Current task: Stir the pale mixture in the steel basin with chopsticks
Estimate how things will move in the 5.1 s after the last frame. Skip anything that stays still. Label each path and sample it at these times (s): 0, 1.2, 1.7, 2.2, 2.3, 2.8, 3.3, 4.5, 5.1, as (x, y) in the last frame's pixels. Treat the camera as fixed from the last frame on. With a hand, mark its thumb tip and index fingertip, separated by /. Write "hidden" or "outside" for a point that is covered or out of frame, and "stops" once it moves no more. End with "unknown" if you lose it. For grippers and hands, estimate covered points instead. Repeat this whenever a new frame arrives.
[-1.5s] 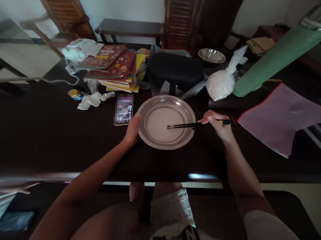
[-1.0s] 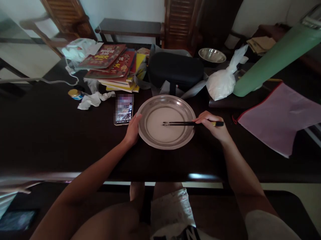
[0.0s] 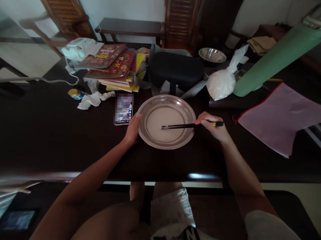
pair of black chopsticks: (193, 125) (198, 122) (195, 126) (196, 123) (199, 125) (194, 125) (200, 124) (192, 125) (194, 126)

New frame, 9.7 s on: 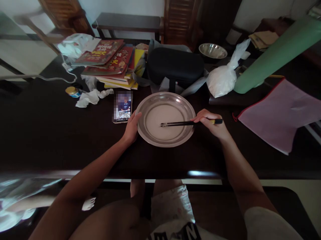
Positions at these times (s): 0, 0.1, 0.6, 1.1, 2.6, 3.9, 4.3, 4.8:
pair of black chopsticks: (192, 123) (194, 120) (196, 124) (193, 121) (198, 123) (198, 122) (195, 124) (194, 121)

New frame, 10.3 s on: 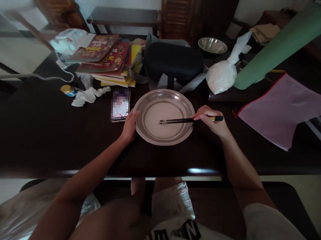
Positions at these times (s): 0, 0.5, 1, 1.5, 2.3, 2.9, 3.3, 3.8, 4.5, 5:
pair of black chopsticks: (191, 120) (197, 117) (197, 122) (192, 119) (198, 118) (191, 120) (192, 118) (199, 119) (198, 119) (191, 121)
right hand: (200, 116)/(195, 120) (204, 112)/(198, 118) (204, 113)/(198, 120) (199, 116)/(195, 120) (204, 112)/(198, 117) (199, 116)/(195, 120) (199, 115)/(195, 120) (206, 111)/(199, 117) (204, 112)/(198, 117) (199, 116)/(195, 121)

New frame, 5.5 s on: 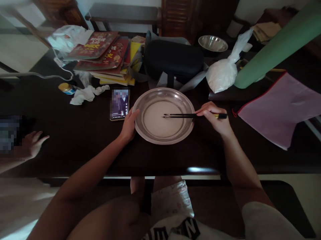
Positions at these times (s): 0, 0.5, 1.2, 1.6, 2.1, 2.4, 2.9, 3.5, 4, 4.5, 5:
right hand: (201, 112)/(196, 117) (203, 112)/(197, 119) (203, 112)/(197, 118) (202, 113)/(197, 119) (200, 115)/(196, 118) (199, 116)/(195, 119) (205, 111)/(200, 115) (197, 117)/(193, 120) (204, 111)/(198, 117) (201, 114)/(196, 119) (199, 115)/(195, 119)

